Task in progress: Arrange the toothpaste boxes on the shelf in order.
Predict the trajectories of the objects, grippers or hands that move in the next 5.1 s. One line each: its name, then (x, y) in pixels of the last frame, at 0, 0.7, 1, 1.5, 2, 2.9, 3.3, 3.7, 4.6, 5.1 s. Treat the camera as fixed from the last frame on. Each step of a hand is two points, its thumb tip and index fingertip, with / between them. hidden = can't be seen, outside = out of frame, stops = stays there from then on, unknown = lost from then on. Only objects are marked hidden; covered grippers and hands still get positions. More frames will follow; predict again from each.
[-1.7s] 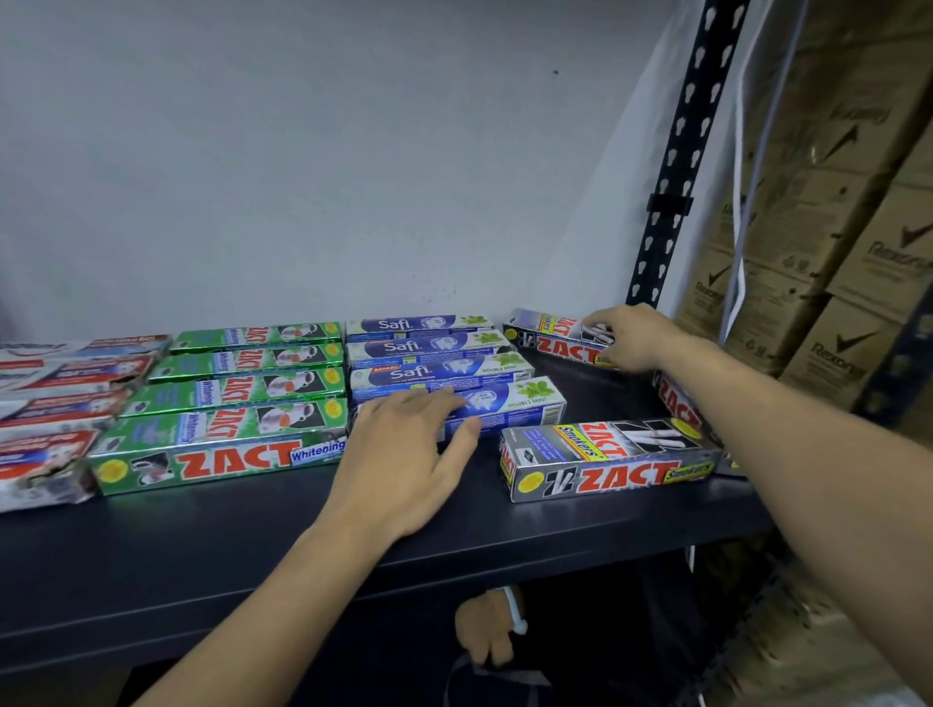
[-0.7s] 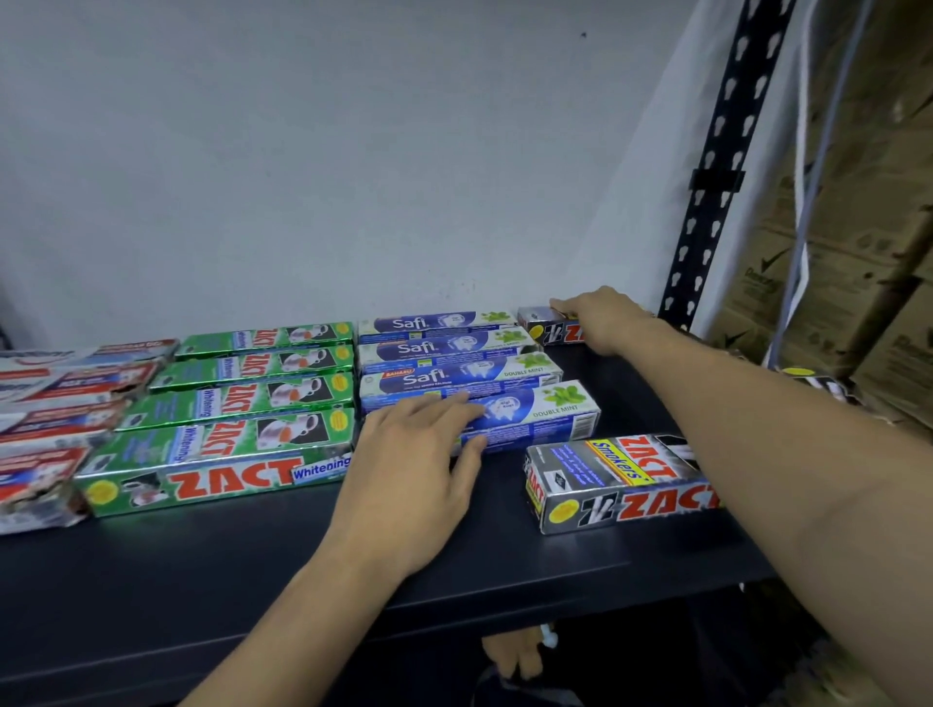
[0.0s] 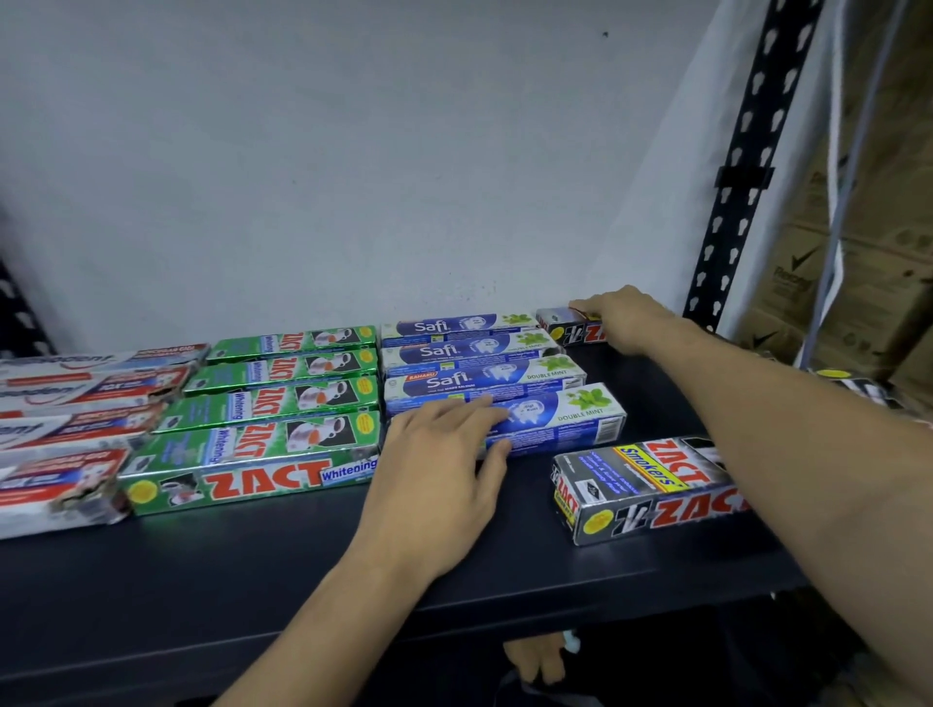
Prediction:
silver Zact Smokers toothpaste box: (586, 324) (606, 316) stops
silver Zact Smokers toothpaste box: (659, 487) (659, 487) (659, 487) (679, 481) (701, 307) (634, 341) stops
silver Zact Smokers toothpaste box: (877, 437) (877, 437) (877, 437) (877, 437) (877, 437) (877, 437) (877, 437) (877, 437) (847, 456) (800, 471)
right hand: (614, 323)/(572, 310) (614, 342)/(596, 286) (675, 453)/(641, 415) (695, 495)/(646, 428) (712, 324)/(682, 279) (616, 355)/(604, 320) (609, 351)/(599, 317) (609, 355)/(606, 318) (815, 449)/(817, 419) (779, 476)/(754, 468)

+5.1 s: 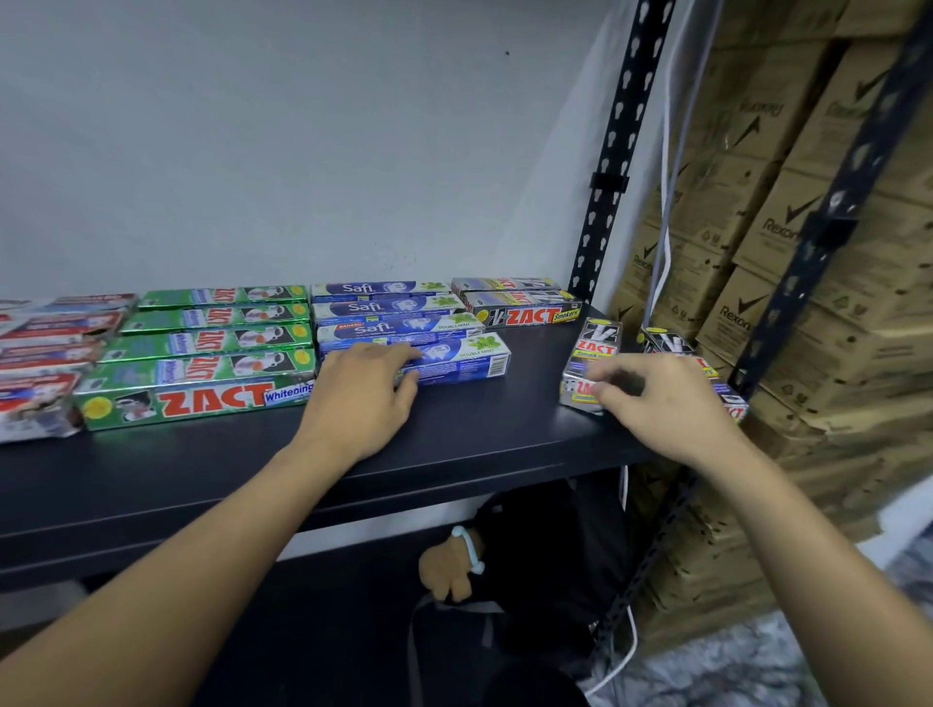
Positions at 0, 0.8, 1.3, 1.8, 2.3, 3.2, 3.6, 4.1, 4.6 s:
silver Zact Smokers toothpaste box: (592, 361) (579, 350) (556, 328) (545, 325) stops
silver Zact Smokers toothpaste box: (694, 367) (694, 367) (694, 367) (694, 367) (694, 367) (694, 367) (694, 367) (670, 377) (624, 380)
right hand: (601, 385)/(588, 382) (559, 368)/(551, 340) (521, 345)/(529, 317) (522, 339)/(562, 305) (518, 333)/(557, 300) (523, 345)/(574, 294) (599, 375)/(615, 329) (656, 411)/(664, 384) (638, 400)/(632, 368)

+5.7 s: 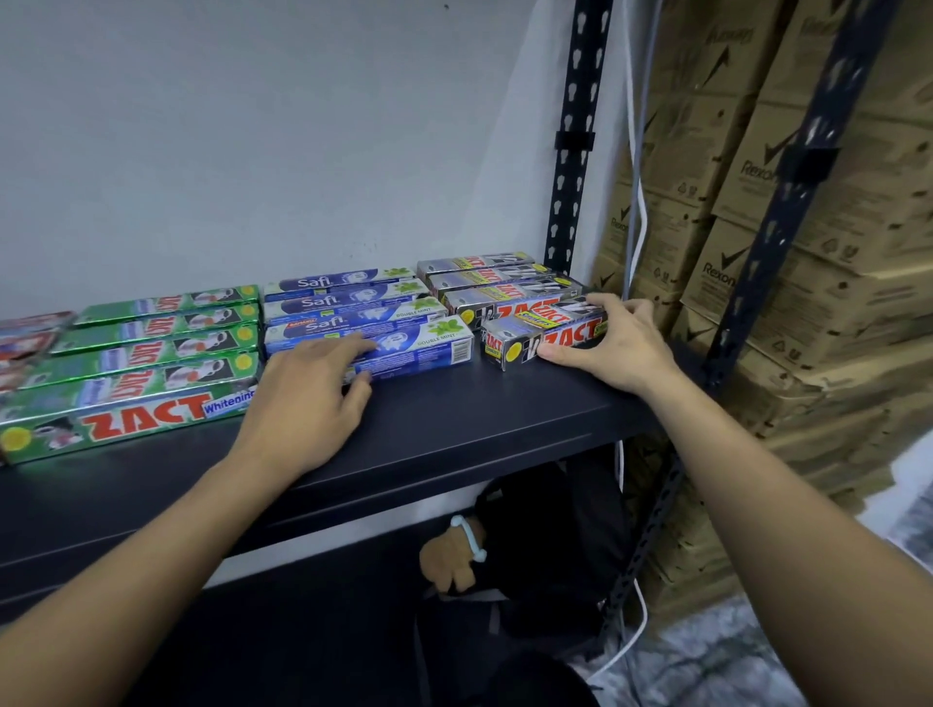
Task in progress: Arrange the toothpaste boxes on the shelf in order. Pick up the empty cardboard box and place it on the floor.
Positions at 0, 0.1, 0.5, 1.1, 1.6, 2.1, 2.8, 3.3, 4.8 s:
silver Zact Smokers toothpaste box: (547, 329) (543, 328) (531, 326) (528, 326) (527, 320) (526, 315) (549, 293) stops
left hand: (364, 377)/(367, 350) (365, 376)/(368, 350) (368, 377)/(369, 350) (368, 377)/(369, 350) (366, 376)/(367, 347) (384, 410)/(375, 364) outside outside outside/(215, 653)
right hand: (540, 346)/(588, 298) (536, 345)/(585, 298) (524, 337)/(578, 293) (523, 336)/(574, 294) (527, 338)/(584, 288) (502, 384)/(536, 322) outside/(412, 671) outside (648, 616)/(613, 584)

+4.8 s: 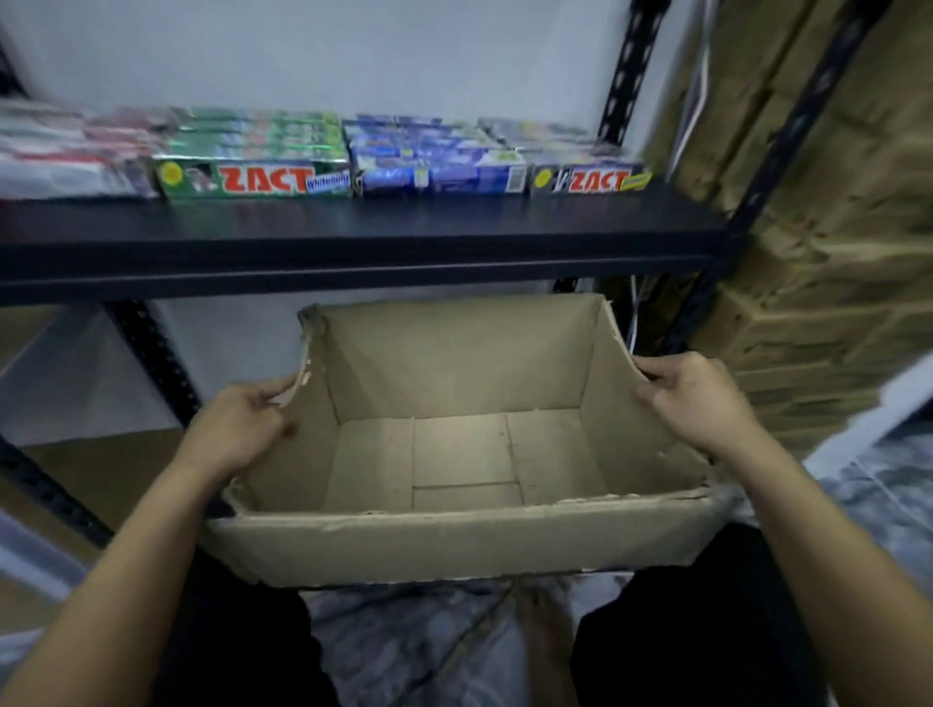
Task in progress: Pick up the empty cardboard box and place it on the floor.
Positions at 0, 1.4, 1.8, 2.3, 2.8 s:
empty open cardboard box: (469, 445) outside (868, 704) outside outside
left hand: (289, 419)/(306, 368) (848, 420)/(876, 386) (710, 543)/(713, 521) (691, 599)/(686, 557) (705, 635)/(673, 613)
right hand: (638, 383)/(615, 365) outside outside outside outside

